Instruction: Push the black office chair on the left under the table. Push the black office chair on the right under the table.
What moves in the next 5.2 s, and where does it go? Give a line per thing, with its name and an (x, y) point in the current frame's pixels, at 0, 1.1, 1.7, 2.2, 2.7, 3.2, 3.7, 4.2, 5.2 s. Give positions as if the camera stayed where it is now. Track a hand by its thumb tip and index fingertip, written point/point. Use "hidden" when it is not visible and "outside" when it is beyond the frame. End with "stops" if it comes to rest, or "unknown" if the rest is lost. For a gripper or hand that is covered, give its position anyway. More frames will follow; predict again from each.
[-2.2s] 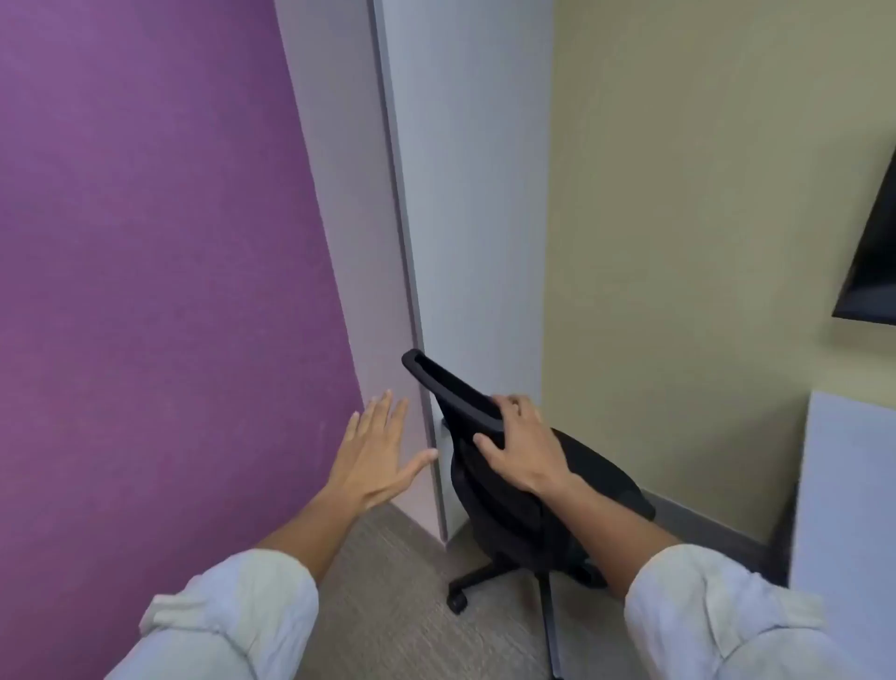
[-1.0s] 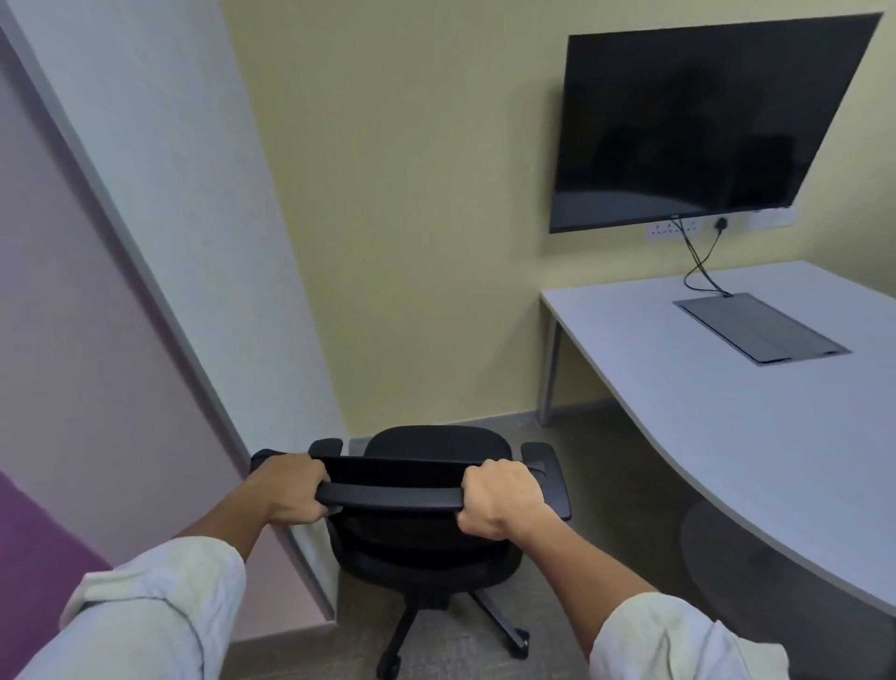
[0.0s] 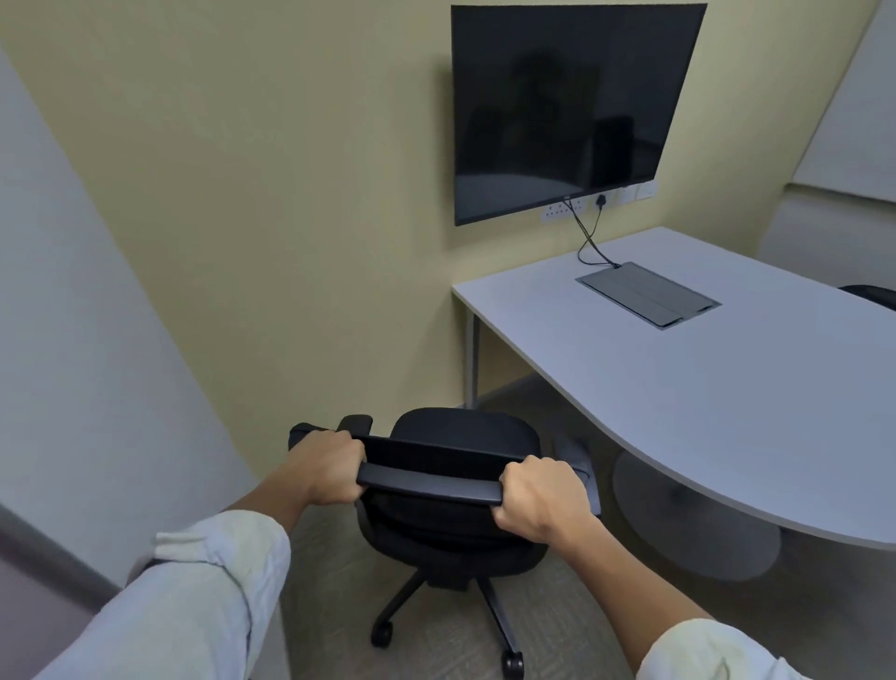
black office chair: (445, 512) (491, 386) (495, 353) (495, 347) (518, 359) stops
left hand: (353, 480)/(341, 479) (440, 313)/(435, 311) (451, 276)/(449, 273) (445, 271)/(446, 268) (470, 267)/(493, 270) (618, 279)/(629, 255) outside outside outside
right hand: (500, 497)/(517, 500) (512, 343)/(522, 351) (493, 302)/(500, 308) (489, 297)/(499, 303) (527, 281)/(549, 273) (682, 330)/(742, 306) outside outside unknown

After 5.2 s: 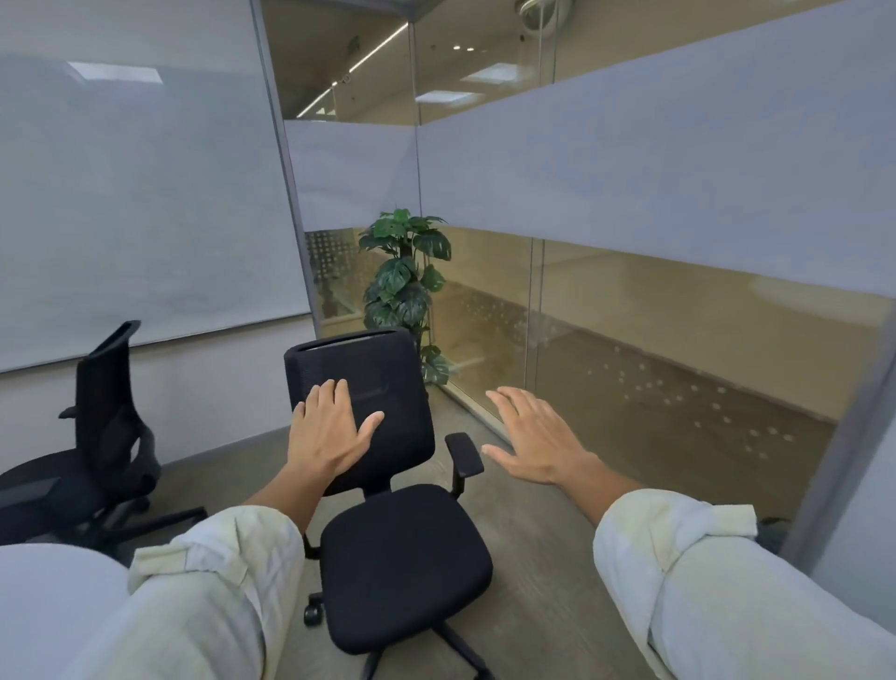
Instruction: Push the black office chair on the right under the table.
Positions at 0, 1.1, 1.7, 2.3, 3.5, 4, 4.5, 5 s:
black office chair: (381, 484) (381, 484) (338, 415) (314, 443) (432, 455) (436, 464) (413, 482) (378, 511)
left hand: (378, 410)/(341, 385) (437, 319)/(411, 315) (411, 308)/(392, 315) (381, 331)/(355, 329) (479, 340)/(485, 339) (486, 368)/(489, 365) (462, 398)/(465, 397) (428, 436)/(432, 433)
right hand: (485, 443)/(492, 388) (492, 320)/(489, 296) (450, 302)/(441, 284) (396, 303)/(383, 289) (428, 341)/(421, 339) (442, 358)/(433, 356) (416, 378)/(412, 374) (382, 405)/(374, 405)

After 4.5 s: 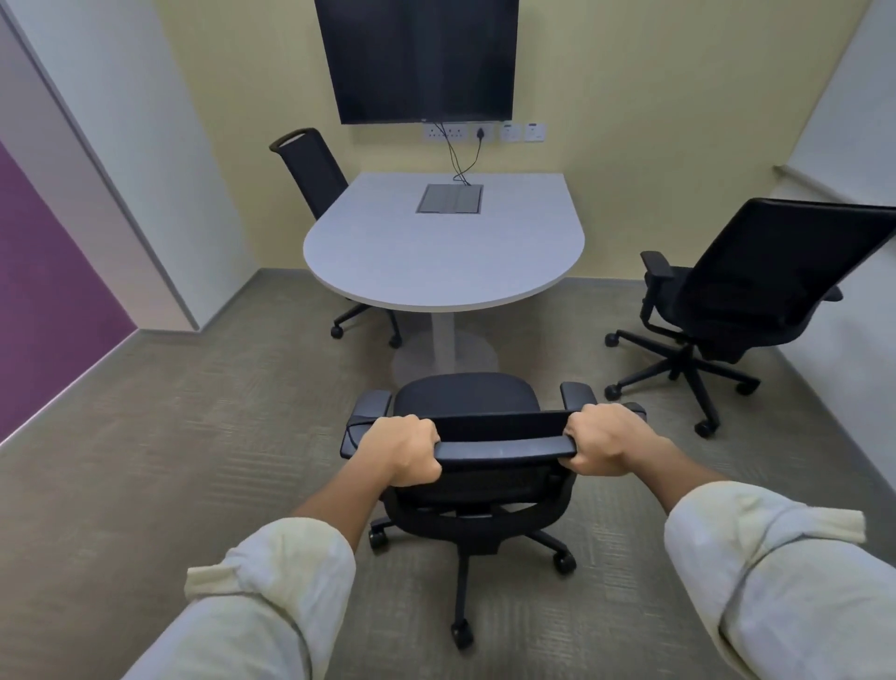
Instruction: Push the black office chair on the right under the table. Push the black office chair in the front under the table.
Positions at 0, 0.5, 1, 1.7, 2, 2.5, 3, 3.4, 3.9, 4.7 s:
black office chair: (473, 477) (443, 410) (416, 377) (406, 369) (404, 351) (412, 333) (415, 328) (410, 331) (441, 311) (441, 311)
left hand: (425, 462)/(420, 463) (388, 378)/(382, 376) (363, 341)/(357, 339) (351, 334)/(346, 332) (341, 307)/(339, 305) (361, 277)/(360, 278) (365, 270)/(361, 271) (379, 271)/(381, 262) (453, 225)/(448, 209) (761, 190)/(740, 176)
right hand: (562, 453)/(582, 453) (502, 375)/(518, 376) (465, 342)/(479, 343) (454, 333)/(463, 333) (438, 313)/(444, 316) (450, 280)/(455, 276) (450, 274)/(457, 271) (444, 266)/(451, 253) (532, 241)/(547, 212) (826, 218)/(851, 178)

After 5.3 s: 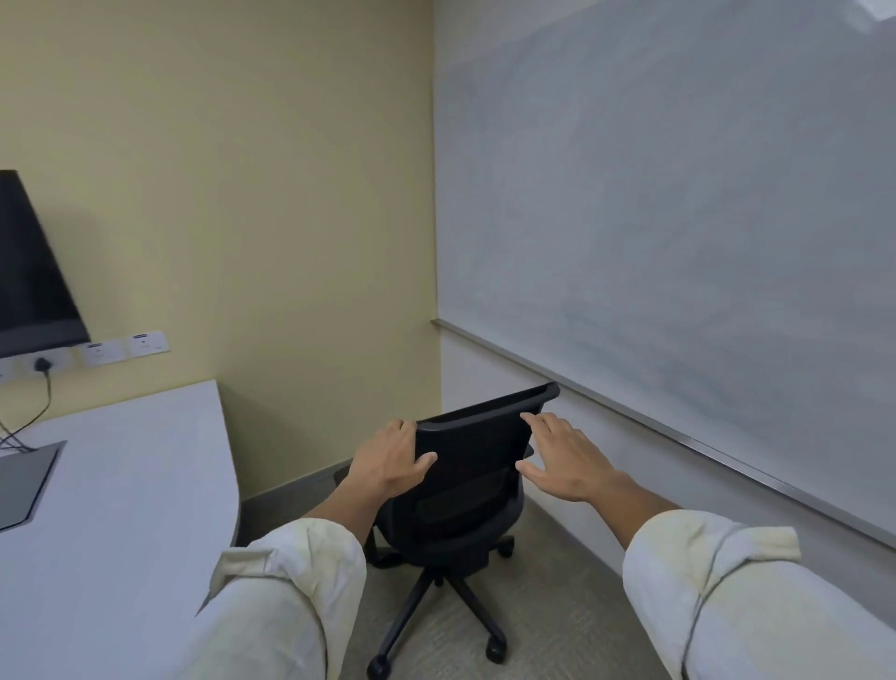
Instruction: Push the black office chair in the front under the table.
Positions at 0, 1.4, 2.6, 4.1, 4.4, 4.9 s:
black office chair: (459, 484) (432, 469) (389, 456) (310, 402) (297, 397) (296, 376)
left hand: (433, 449)/(412, 433) (416, 403)/(407, 406) (403, 400)/(397, 412) (312, 369)/(312, 375) (295, 368)/(294, 374) (294, 362)/(297, 365)
right hand: (516, 458)/(524, 410) (479, 393)/(489, 390) (434, 373)/(439, 368) (318, 347)/(322, 342) (302, 346)/(303, 344) (295, 343)/(295, 337)

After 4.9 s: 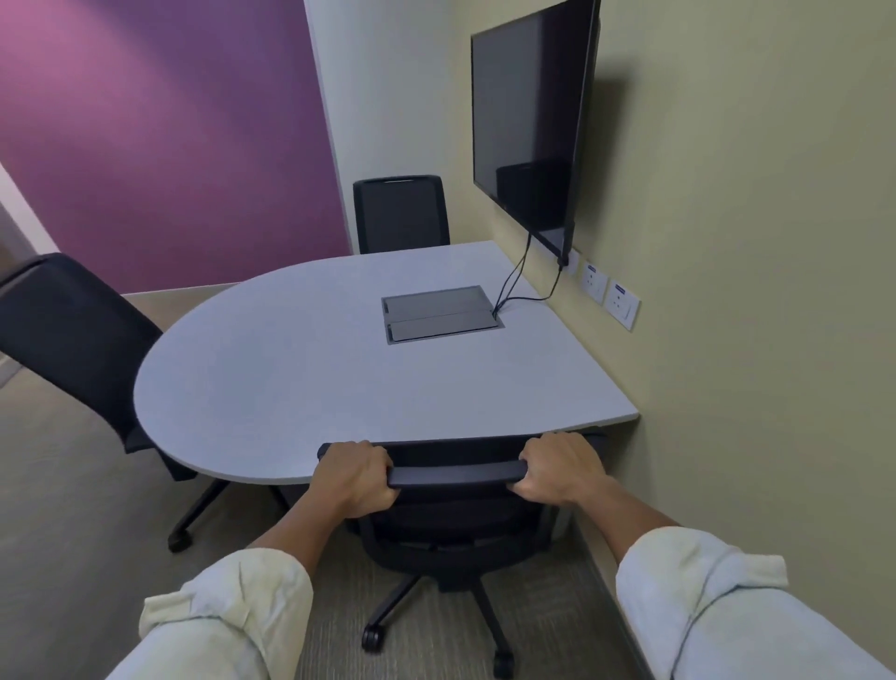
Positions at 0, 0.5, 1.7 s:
black office chair: (455, 512) (477, 508) (431, 464)
left hand: (392, 481)/(375, 488) (407, 483)/(391, 491) (372, 391)/(363, 399)
right hand: (516, 484)/(546, 483) (527, 479)/(554, 477) (385, 402)/(420, 411)

